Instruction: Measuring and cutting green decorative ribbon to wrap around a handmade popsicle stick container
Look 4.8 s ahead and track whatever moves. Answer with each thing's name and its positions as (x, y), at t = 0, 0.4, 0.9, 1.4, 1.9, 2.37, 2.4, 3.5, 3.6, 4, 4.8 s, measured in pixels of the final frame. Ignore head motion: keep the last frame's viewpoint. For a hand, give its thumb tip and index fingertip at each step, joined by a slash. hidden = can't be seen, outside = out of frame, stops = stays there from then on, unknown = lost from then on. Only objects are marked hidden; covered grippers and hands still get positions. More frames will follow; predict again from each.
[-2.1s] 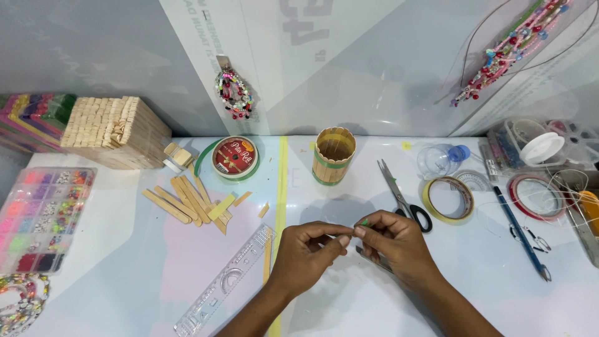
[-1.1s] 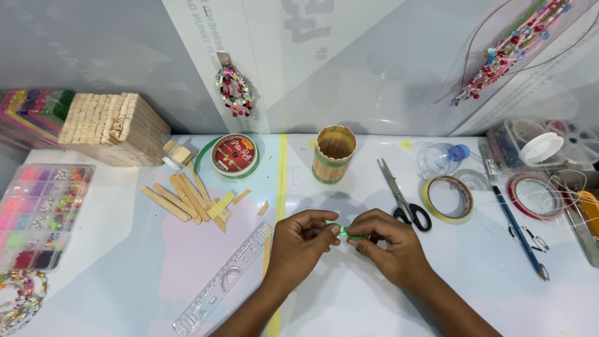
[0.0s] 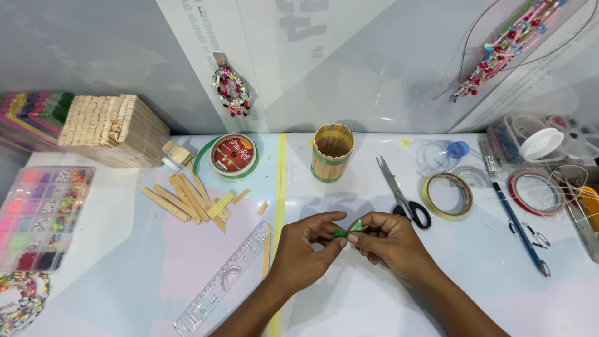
left hand: (343, 241)/(345, 215) (342, 233)/(341, 212) (341, 236)/(340, 213) (332, 225)/(328, 208) (334, 221)/(327, 204) (330, 218)/(326, 204) (329, 217)/(326, 204) (336, 222)/(337, 223) (333, 220)/(334, 220) (333, 219)/(334, 219) (345, 229)/(346, 223)
right hand: (348, 239)/(354, 234) (347, 239)/(351, 238) (349, 237)/(348, 240) (349, 238)/(346, 231) (349, 238)/(347, 232) (351, 239)/(349, 222) (352, 242)/(351, 217) (354, 232)/(353, 232) (358, 228)/(355, 228) (359, 234)/(350, 219) (352, 237)/(346, 231)

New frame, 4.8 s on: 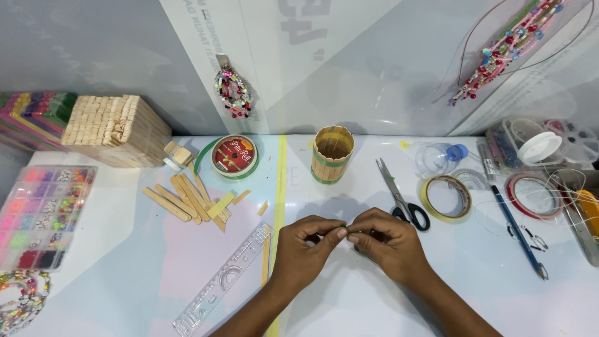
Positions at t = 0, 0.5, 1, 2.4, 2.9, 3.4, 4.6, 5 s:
short green ribbon piece with notched ends: (345, 228) (348, 234) (346, 225) (347, 232) (345, 227) (350, 232) (311, 265) (311, 265)
left hand: (344, 230)/(345, 225) (341, 227)/(343, 217) (336, 224)/(338, 216) (344, 231)/(342, 231) (343, 230)/(343, 222) (343, 234)/(344, 217) (196, 161)/(204, 152) (175, 158)/(184, 148)
right hand: (350, 238)/(345, 232) (356, 234)/(345, 222) (359, 231)/(356, 230) (352, 235)/(343, 233) (360, 227)/(348, 223) (356, 233)/(350, 221) (286, 229)/(287, 214) (211, 178)/(222, 138)

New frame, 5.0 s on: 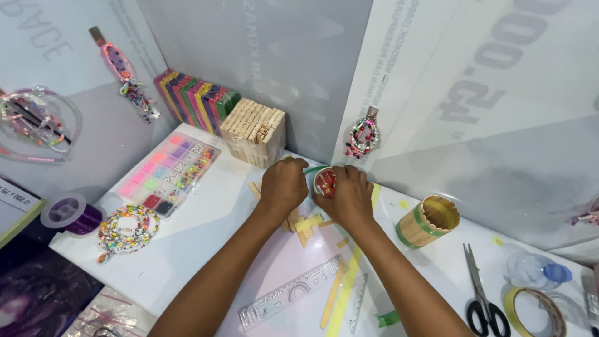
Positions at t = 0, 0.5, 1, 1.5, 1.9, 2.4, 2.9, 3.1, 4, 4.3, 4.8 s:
short green ribbon piece with notched ends: (388, 319) (388, 319) (388, 319) (397, 310) (381, 285) (375, 262) (384, 265) (385, 263) (377, 264) (374, 267) (317, 247)
thin white tape roll: (329, 183) (351, 230) (353, 235) (363, 243) stops
left hand: (298, 172)/(305, 166) (306, 172)/(311, 165) (315, 179)/(316, 176) (325, 192)/(327, 184) (370, 246)/(367, 230) (371, 256)/(370, 243) (382, 263)/(381, 244) (377, 257)/(380, 244) (367, 261)/(372, 248) (367, 264)/(372, 250) (306, 250)/(314, 234)
right hand: (314, 199)/(335, 170) (334, 242)/(358, 203) (358, 263)/(351, 249) (402, 321)/(389, 301) (387, 293)/(385, 294) (381, 274)/(378, 279) (385, 266)/(380, 268) (389, 266)/(385, 268) (385, 266)/(379, 252) (380, 267)/(374, 251) (371, 247)/(364, 234)

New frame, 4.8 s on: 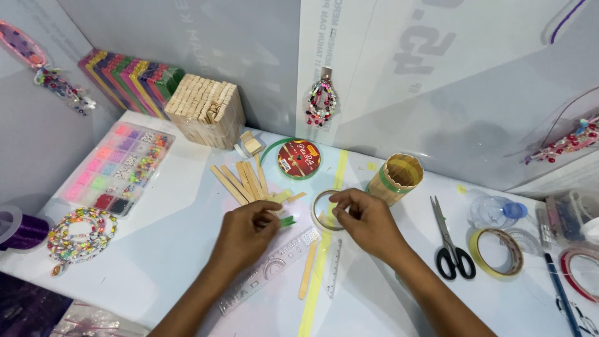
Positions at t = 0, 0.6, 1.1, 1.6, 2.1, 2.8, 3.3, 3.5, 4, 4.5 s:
short green ribbon piece with notched ends: (285, 222) (267, 225) stops
green ribbon spool with red label: (299, 158) (297, 157) (309, 158) (319, 167) (310, 160) (312, 163) (315, 161) (317, 162) (317, 169) (317, 162)
left hand: (275, 226)/(281, 209) (250, 211)/(253, 199) (248, 151)/(253, 144) (303, 168)/(304, 164) (306, 177)/(302, 161) (307, 177)/(300, 161) (301, 184)/(298, 163) (302, 184)/(304, 164) (309, 174)/(305, 167) (309, 177)/(309, 175)
right hand: (339, 214)/(331, 202) (283, 177)/(309, 140) (312, 181)/(312, 126) (314, 186)/(325, 142) (301, 184)/(316, 138) (299, 188)/(312, 139) (304, 183)/(321, 137) (304, 184)/(323, 141) (309, 184)/(321, 137) (309, 184)/(321, 138)

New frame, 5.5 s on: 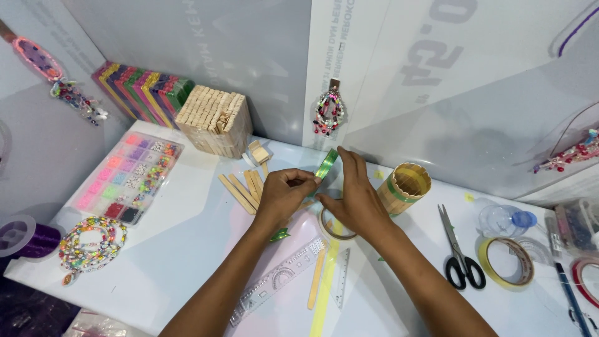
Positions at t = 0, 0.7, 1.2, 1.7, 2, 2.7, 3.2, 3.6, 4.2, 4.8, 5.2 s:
black-handled scissors: (457, 252) (457, 252) (459, 254) (474, 267) (446, 258) (352, 210) (344, 204) (343, 205) (342, 205) (341, 205) (337, 203)
left hand: (320, 183)/(320, 178) (319, 180)/(317, 180) (319, 180)/(317, 180) (317, 183)/(315, 185) (315, 185)/(313, 187) (310, 190)/(313, 187) stops
right hand: (320, 197)/(340, 147) (448, 309)/(447, 295) (459, 282)/(471, 264) (483, 293)/(481, 278) (452, 293)/(442, 263) (366, 230)/(357, 224) (354, 223)/(345, 216) (351, 223)/(342, 214) (351, 224)/(343, 216) (351, 224)/(342, 216) (347, 219)/(339, 213)

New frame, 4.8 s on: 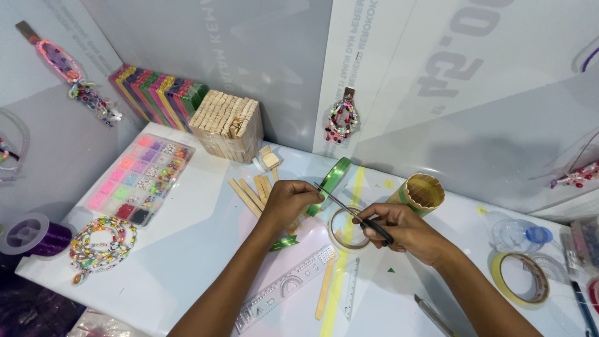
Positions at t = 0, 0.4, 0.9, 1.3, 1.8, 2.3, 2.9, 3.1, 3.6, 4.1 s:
left hand: (323, 197)/(325, 195) (323, 198)/(326, 196) (323, 200)/(326, 196) (322, 200)/(325, 197) (322, 201)/(324, 197) (319, 198)/(322, 195) (321, 200)/(324, 196) (321, 200)/(324, 196) (322, 202)/(325, 198) (310, 195)/(314, 193)
right hand: (363, 232)/(353, 224) (359, 228)/(350, 220) (358, 227)/(349, 219) (358, 228)/(350, 220) (359, 230)/(351, 221) (357, 228)/(350, 220) (357, 225)/(349, 219) (356, 223)/(348, 219) (352, 223)/(346, 218) (358, 220)/(349, 217)

